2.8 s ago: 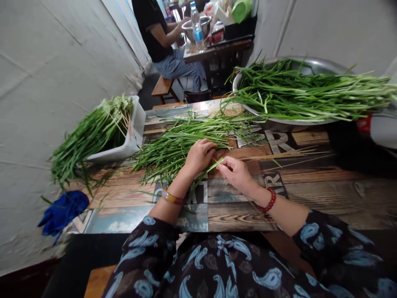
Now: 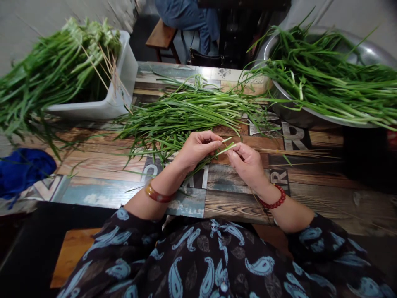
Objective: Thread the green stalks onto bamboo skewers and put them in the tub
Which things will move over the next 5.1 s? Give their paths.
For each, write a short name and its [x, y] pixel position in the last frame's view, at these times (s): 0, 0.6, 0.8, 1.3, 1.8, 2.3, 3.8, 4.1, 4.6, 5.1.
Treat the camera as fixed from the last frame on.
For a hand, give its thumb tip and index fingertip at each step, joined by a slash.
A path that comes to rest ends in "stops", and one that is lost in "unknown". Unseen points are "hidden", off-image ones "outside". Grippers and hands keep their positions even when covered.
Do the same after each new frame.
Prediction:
green stalk: hidden hidden hidden hidden hidden [205, 129] [198, 151] stops
left hand: [225, 145]/[225, 145] [226, 147]/[222, 148] [227, 150]/[222, 151] [228, 149]/[224, 154] [228, 150]/[222, 153] [226, 127]/[229, 126] [225, 144]/[222, 145] stops
right hand: [228, 152]/[226, 156] [226, 152]/[226, 157] [226, 151]/[227, 158] [227, 149]/[228, 154] [226, 148]/[222, 147] [227, 150]/[221, 151] [227, 150]/[222, 147] [226, 149]/[222, 148] [227, 149]/[222, 149] [227, 150]/[224, 152]

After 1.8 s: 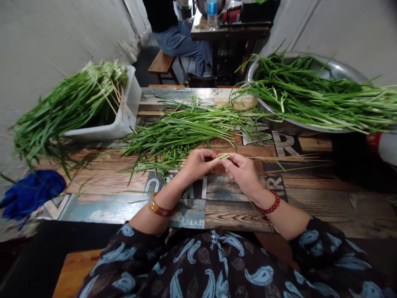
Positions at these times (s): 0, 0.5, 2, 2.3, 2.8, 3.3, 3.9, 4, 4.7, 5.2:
green stalk: hidden [202, 142] [197, 163] [196, 163] [196, 163] [196, 163] [196, 163] [197, 164] hidden hidden
left hand: [224, 160]/[220, 163] [221, 139]/[225, 138] [221, 155]/[218, 156] [220, 155]/[220, 156] [220, 154]/[219, 156] [221, 155]/[219, 158] [221, 157]/[219, 158] [221, 158]/[219, 159] [219, 155]/[220, 159] [223, 157]/[219, 165]
right hand: [222, 159]/[219, 158] [223, 160]/[218, 161] [223, 160]/[219, 158] [222, 160]/[219, 159] [223, 160]/[219, 160] [223, 160]/[221, 162] [221, 159]/[226, 164] [221, 159]/[226, 164] [221, 161]/[223, 165] [222, 160]/[223, 167]

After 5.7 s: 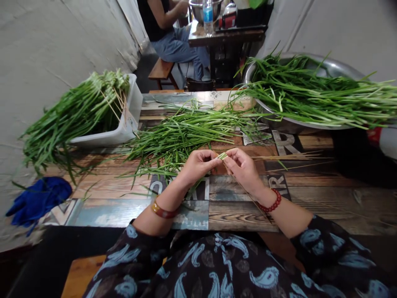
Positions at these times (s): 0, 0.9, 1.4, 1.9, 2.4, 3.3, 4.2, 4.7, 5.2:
bamboo skewer with green stalks: [222, 159] [223, 159] [223, 165] stops
green stalk: hidden hidden [202, 141] [203, 142] [200, 165] [200, 167] [201, 167] stops
left hand: [227, 161]/[219, 167] [225, 162]/[221, 170] [221, 139]/[223, 139] [223, 140]/[222, 141] [226, 156]/[224, 158] [223, 158]/[223, 157] [222, 157]/[225, 158] [223, 157]/[225, 154] [223, 160]/[223, 165]
right hand: [222, 158]/[225, 158] [224, 157]/[224, 164] [226, 159]/[225, 163] [227, 158]/[226, 162] [227, 159]/[224, 160] [227, 161]/[221, 159] [225, 160]/[223, 161] [226, 158]/[225, 157] [225, 159]/[226, 148]

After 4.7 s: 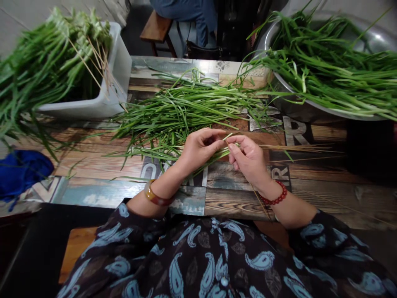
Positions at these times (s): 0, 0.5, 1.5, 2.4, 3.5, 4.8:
bamboo skewer with green stalks: [226, 151] [227, 151] [224, 143] [229, 142] [224, 144] [225, 143]
left hand: [225, 142]/[227, 139] [225, 146]/[225, 152] [220, 140]/[220, 139] [224, 133]/[225, 133] [220, 132]/[219, 137] [220, 131]/[218, 135]
right hand: [229, 144]/[227, 143] [227, 145]/[229, 133] [225, 150]/[222, 157] [231, 149]/[223, 154] [226, 152]/[218, 154] [227, 151]/[218, 153]

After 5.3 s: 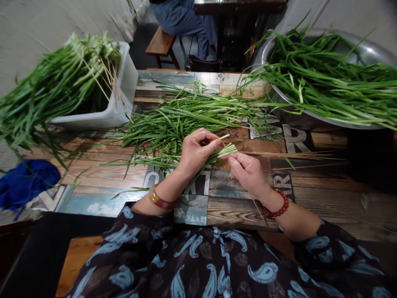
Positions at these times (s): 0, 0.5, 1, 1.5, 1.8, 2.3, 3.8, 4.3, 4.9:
green stalk: [198, 150] [199, 151] [202, 157] hidden hidden hidden hidden hidden hidden
green stalk: hidden hidden hidden hidden [200, 130] [213, 128] [197, 150] [198, 151] [200, 155]
left hand: [222, 141]/[219, 145] [223, 142]/[221, 146] [224, 148]/[228, 149] [222, 149]/[221, 156] [221, 126]/[223, 127] [234, 130]/[232, 133] [220, 142]/[221, 143] [220, 142]/[221, 144] [221, 146]/[224, 150]

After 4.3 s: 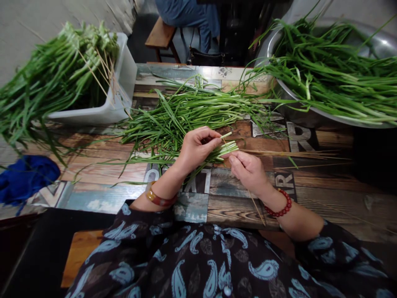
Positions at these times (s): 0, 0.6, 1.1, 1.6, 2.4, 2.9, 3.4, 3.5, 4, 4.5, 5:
bamboo skewer with green stalks: [227, 150] [229, 148] [225, 151] [215, 161] [231, 145] [228, 147] [229, 142] [229, 142] [229, 148] stops
green stalk: hidden hidden hidden hidden hidden [190, 158] [168, 145] hidden [176, 134] [196, 142] [198, 145]
left hand: [222, 140]/[222, 142] [223, 144]/[225, 148] [220, 141]/[223, 143] [208, 151]/[209, 153] [215, 161]/[221, 159] [209, 168]/[205, 170] [160, 133]/[161, 109] unknown
right hand: [229, 158]/[222, 161] [230, 156]/[224, 162] [230, 159]/[224, 166] [224, 168]/[218, 175] [235, 153]/[228, 159] [235, 155]/[227, 160] [235, 150]/[226, 155] [235, 151]/[226, 155] [235, 158]/[225, 163] stops

